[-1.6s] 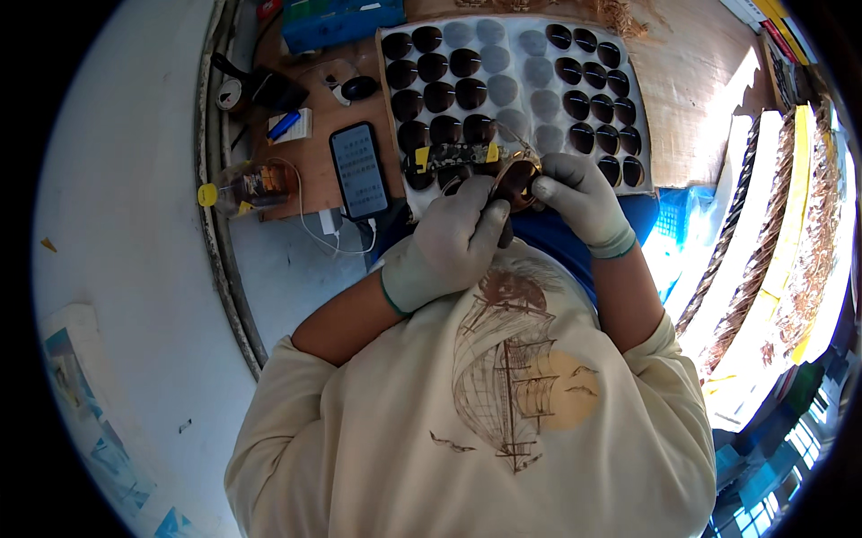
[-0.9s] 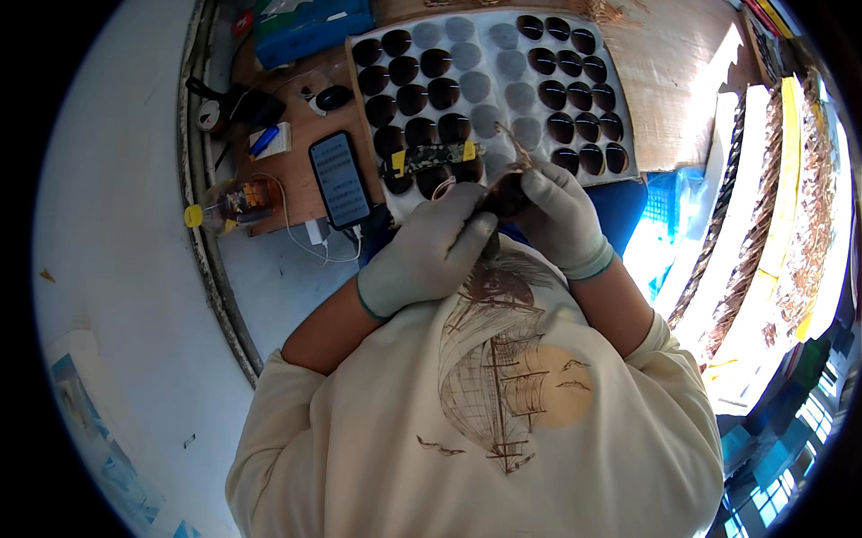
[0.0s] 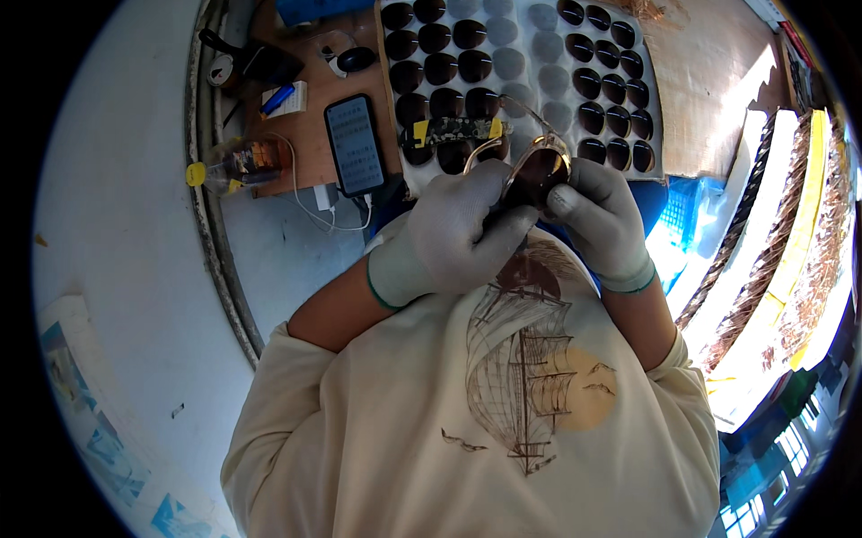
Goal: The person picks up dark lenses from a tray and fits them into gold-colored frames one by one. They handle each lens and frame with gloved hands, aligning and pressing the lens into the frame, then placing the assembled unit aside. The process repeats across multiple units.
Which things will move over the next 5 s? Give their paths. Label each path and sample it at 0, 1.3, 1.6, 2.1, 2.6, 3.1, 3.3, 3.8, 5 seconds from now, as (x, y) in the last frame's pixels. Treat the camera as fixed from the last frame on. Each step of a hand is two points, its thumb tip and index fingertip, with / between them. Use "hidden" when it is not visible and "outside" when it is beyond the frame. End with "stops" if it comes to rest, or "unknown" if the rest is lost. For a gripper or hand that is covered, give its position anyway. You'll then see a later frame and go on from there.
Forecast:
gold sunglasses frame: (525, 172) (580, 160) (623, 140) (610, 135) (590, 136) (519, 199) (527, 225) (550, 174) (549, 180)
dark lens: (537, 178) (593, 199) (626, 182) (608, 183) (583, 176) (516, 257) (520, 273) (554, 210) (547, 216)
dark lens: (571, 12) outside (564, 7) (564, 5) (483, 177) (506, 209) (524, 231) (547, 163) (557, 180)
left hand: (518, 211)/(521, 193) (566, 15)/outside (553, 17)/outside (565, 13)/outside (472, 189)/(479, 168) (478, 218)/(487, 197) (494, 237)/(505, 219) (526, 172)/(533, 173) (537, 176)/(547, 179)
right hand: (549, 192)/(537, 197) (598, 220)/(609, 209) (627, 200)/(639, 189) (608, 203)/(622, 191) (583, 194)/(586, 132) (520, 239)/(505, 208) (538, 255)/(513, 239) (565, 184)/(541, 185) (565, 196)/(542, 190)

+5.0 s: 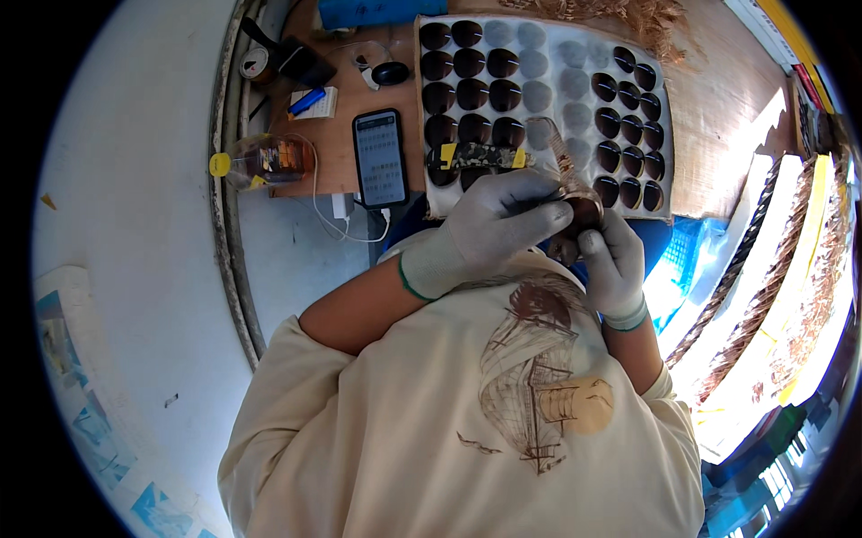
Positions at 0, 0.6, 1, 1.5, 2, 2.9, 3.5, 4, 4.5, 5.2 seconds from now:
gold sunglasses frame: (574, 215) (534, 204) (561, 187) (587, 194) (669, 163) (692, 184) stops
gold sunglasses frame: hidden hidden hidden hidden hidden (503, 28) (538, 174) (549, 195) (544, 190) (542, 196)
dark lens: (579, 215) (533, 213) (566, 194) (589, 204) (667, 164) hidden hidden hidden hidden hidden
dark lens: (466, 34) (466, 34) (466, 34) (466, 34) (466, 34) (537, 94) (589, 152) (572, 218) (558, 190) (552, 197)
left hand: (562, 210)/(568, 214) (526, 212)/(522, 199) (529, 210)/(528, 192) (558, 216)/(547, 207) (569, 85)/(547, 54) (511, 47)/(511, 33) (521, 217)/(540, 199) (529, 201)/(536, 187) (524, 211)/(530, 202) (526, 215)/(528, 208)
right hand: (583, 231)/(561, 222) (525, 234)/(527, 203) (551, 219)/(546, 193) (574, 221)/(578, 190) (667, 181)/(671, 180) (465, 54)/(477, 44) (584, 152)/(583, 139) (580, 227)/(582, 186) (570, 194)/(559, 176) (564, 207)/(548, 216)

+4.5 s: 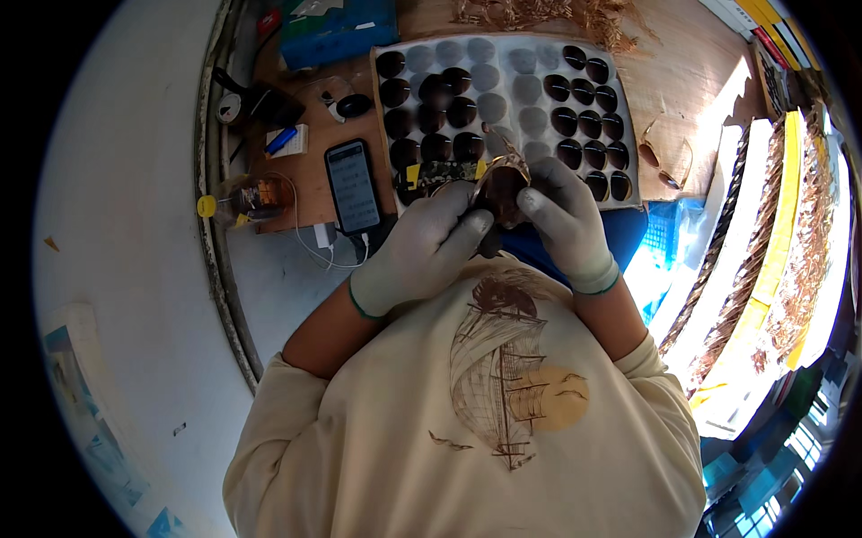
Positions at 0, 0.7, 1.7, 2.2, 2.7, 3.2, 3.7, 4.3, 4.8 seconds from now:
gold sunglasses frame: (498, 195) (498, 201) (517, 206) (521, 226) (508, 206) (524, 198) (596, 186) (628, 152) (549, 211)
dark lens: (504, 192) (500, 200) (519, 207) (522, 230) (504, 209) (533, 204) (633, 203) (638, 166) (542, 245)
dark lens: (574, 56) (574, 56) (574, 56) (574, 56) (574, 56) (574, 56) (576, 57) (534, 84) (534, 205)
left hand: (481, 218)/(488, 209) (484, 221)/(487, 215) (499, 234)/(518, 214) (498, 255)/(509, 232) (495, 239)/(488, 191) (508, 238)/(508, 187) (581, 65)/(565, 51) (531, 93)/(522, 82) (513, 217)/(513, 194)
right hand: (523, 195)/(512, 180) (521, 209)/(510, 219) (549, 210)/(519, 209) (537, 249)/(516, 232) (521, 233)/(524, 232) (531, 228)/(536, 191) (609, 232)/(617, 225) (609, 190)/(625, 139) (549, 237)/(530, 206)

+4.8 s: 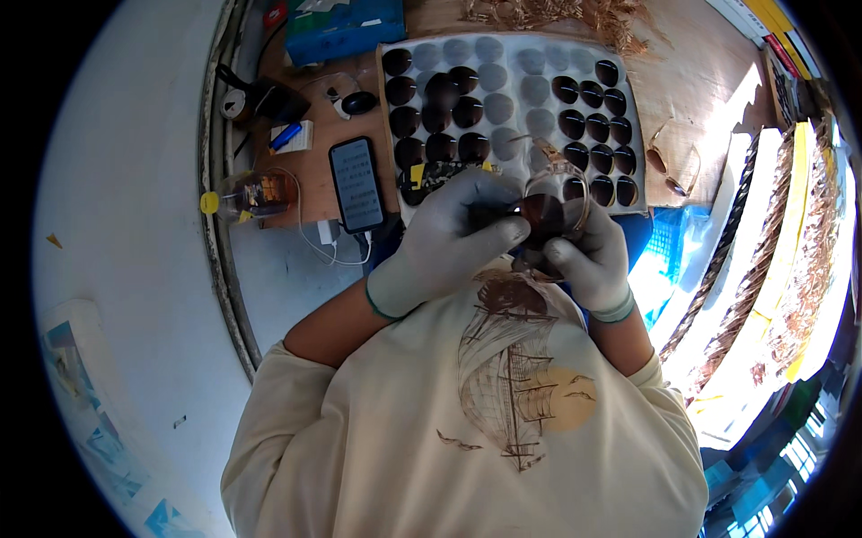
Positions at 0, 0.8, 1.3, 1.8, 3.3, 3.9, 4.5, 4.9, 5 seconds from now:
gold sunglasses frame: (552, 218) (538, 243) (539, 245) (542, 236) (675, 169) stops
gold sunglasses frame: hidden hidden hidden hidden hidden hidden (522, 239) (496, 190) (518, 207)
dark lens: (543, 256) (531, 273) (529, 273) hidden hidden hidden hidden hidden hidden
dark lens: (537, 213) (532, 240) (539, 247) (538, 240) hidden hidden hidden hidden hidden
dark lens: (396, 62) (396, 62) (396, 62) (396, 62) hidden hidden (526, 180) (565, 219) (535, 217)
left hand: (515, 224)/(517, 200) (515, 247)/(524, 233) (514, 253)/(524, 238) (517, 251)/(523, 227) (464, 8)/(457, 9) outside (507, 270)/(522, 258) (494, 227)/(503, 213) (503, 236)/(506, 221)
right hand: (551, 244)/(534, 212) (554, 257)/(533, 245) (541, 264)/(534, 244) (537, 258)/(534, 236) (525, 111)/(530, 105) (404, 69)/(410, 66) (530, 199)/(532, 188) (574, 229)/(592, 198) (553, 238)/(571, 200)

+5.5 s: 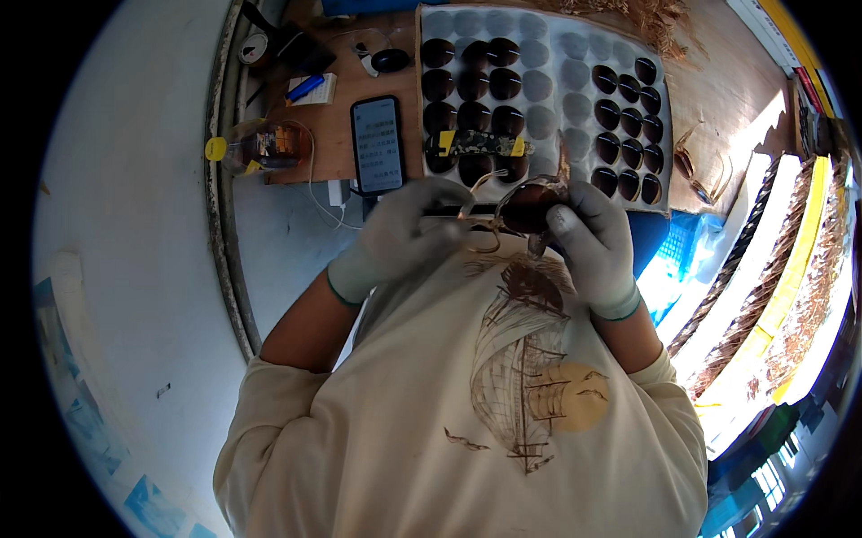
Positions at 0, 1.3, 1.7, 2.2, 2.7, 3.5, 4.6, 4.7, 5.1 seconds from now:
gold sunglasses frame: (501, 218) (559, 213) (548, 193) (547, 200) (549, 205) (550, 224) (523, 232) (518, 227) (532, 215)
dark lens: (529, 208) (602, 225) (599, 198) (579, 200) (577, 204) (583, 224) (556, 242) (552, 240) (568, 225)
left hand: (451, 214)/(443, 182) (534, 243)/(547, 226) (514, 210)/(530, 207) (522, 218)/(534, 203) (522, 221)/(527, 215) (523, 244)/(540, 232) (519, 263)/(526, 229) (515, 262)/(524, 225) (518, 250)/(524, 188)
right hand: (555, 212)/(538, 207) (595, 223)/(567, 210) (576, 204)/(547, 196) (577, 208)/(552, 206) (573, 218)/(556, 221) (579, 242)/(568, 258) (547, 256)/(549, 255) (541, 254)/(545, 255) (546, 257)/(558, 248)

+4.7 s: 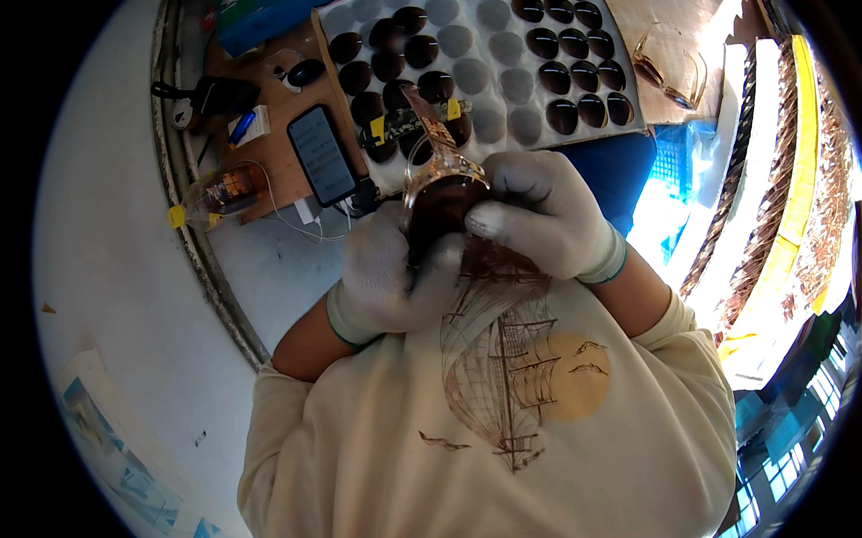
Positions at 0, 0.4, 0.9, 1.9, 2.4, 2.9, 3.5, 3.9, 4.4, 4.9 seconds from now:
gold sunglasses frame: (442, 199) (450, 183) (489, 157) (591, 90) (572, 113) (506, 164) (484, 150) (492, 159) (478, 159) (484, 132)
dark lens: (444, 211) (450, 191) (489, 157) (614, 129) (576, 145) (516, 218) (492, 187) (509, 204) hidden hidden
dark lens: hidden hidden hidden outside (497, 139) (493, 147) (477, 136) (492, 165) (479, 167) (479, 126)
left hand: (453, 237)/(449, 195) (447, 224)/(431, 156) (490, 192)/(475, 124) outside (464, 152)/(460, 130) (471, 158)/(481, 137) (456, 151)/(472, 138) (477, 157)/(509, 139) (476, 155)/(476, 145) (462, 147)/(466, 140)
right hand: (474, 222)/(486, 219) (479, 223)/(495, 208) (511, 179)/(507, 180) (624, 153)/(622, 134) (562, 145)/(578, 77) (519, 184)/(491, 164) (508, 159)/(487, 158) (524, 184)/(507, 161) (495, 190)/(486, 151) (488, 159)/(486, 125)

